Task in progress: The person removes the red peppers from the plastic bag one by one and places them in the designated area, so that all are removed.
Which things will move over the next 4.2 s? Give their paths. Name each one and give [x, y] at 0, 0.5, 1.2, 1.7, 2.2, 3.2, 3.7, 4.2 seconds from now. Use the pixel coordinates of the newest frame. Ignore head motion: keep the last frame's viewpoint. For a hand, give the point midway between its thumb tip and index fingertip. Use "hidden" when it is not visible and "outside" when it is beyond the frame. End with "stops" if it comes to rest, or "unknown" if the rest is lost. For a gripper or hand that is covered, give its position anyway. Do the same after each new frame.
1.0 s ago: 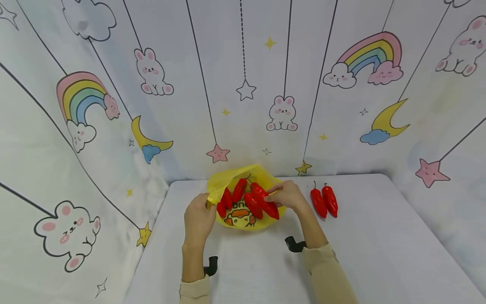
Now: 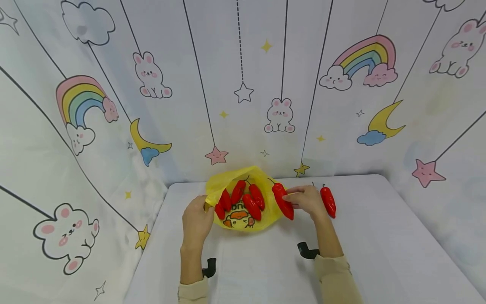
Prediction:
red pepper: [283, 201] [294, 201] [305, 207] [309, 207] [308, 204] [312, 207] stops
right hand: [287, 194] [299, 195] [310, 201] [314, 201] [314, 201] [319, 201] [319, 191] [306, 188]

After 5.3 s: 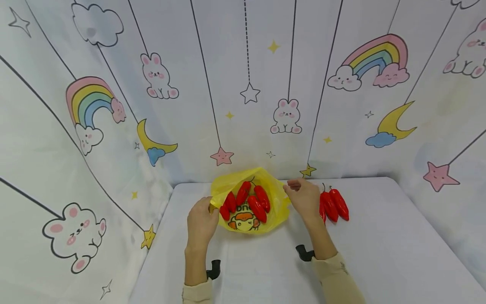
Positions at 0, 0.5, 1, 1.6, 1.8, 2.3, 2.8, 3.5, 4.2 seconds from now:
right hand: [288, 185] [277, 190] [268, 195] [260, 201] [258, 202] [256, 203] [257, 205] [257, 209] [258, 210]

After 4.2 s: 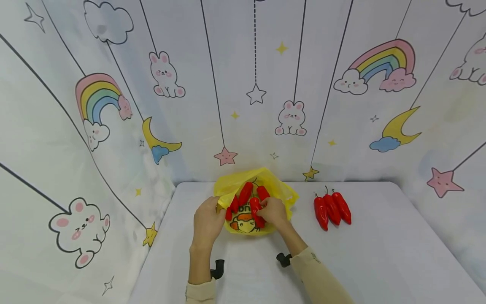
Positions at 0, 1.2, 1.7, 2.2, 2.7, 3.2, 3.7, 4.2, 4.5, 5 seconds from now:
red pepper: [257, 213] [263, 212] [267, 214] [270, 216] [277, 217] [284, 215] [295, 210] [309, 206] [311, 207] [313, 211]
right hand: [261, 211] [267, 209] [270, 210] [272, 213] [281, 215] [288, 212] [299, 207] [314, 203] [317, 205] [318, 209]

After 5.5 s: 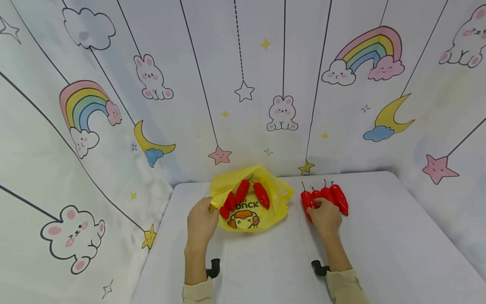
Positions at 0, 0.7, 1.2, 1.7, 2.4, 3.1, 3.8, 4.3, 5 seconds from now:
right hand: [315, 205] [316, 207] [316, 202] [302, 194] [281, 188] [270, 186] [263, 195] stops

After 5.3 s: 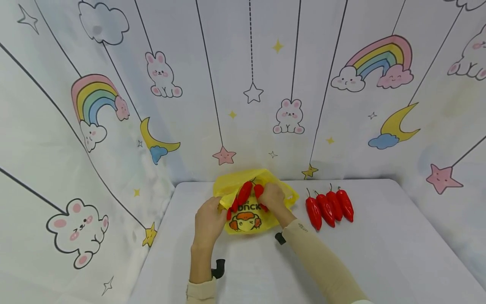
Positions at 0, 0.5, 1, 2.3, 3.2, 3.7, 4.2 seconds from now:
red pepper: [260, 197] [262, 197] [262, 196] [264, 193] [272, 196] [278, 198] [285, 199]
right hand: [264, 199] [265, 199] [265, 200] [269, 196] [277, 197] [282, 200] [290, 202]

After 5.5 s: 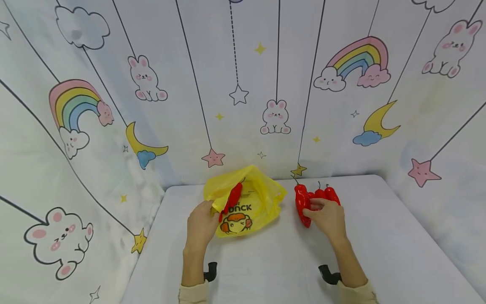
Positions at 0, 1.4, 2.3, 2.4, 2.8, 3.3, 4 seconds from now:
red pepper: [303, 204] [330, 207] [339, 225] [340, 227] [341, 234] [347, 237] [347, 235]
right hand: [310, 206] [340, 213] [347, 227] [348, 229] [350, 237] [355, 239] [356, 238]

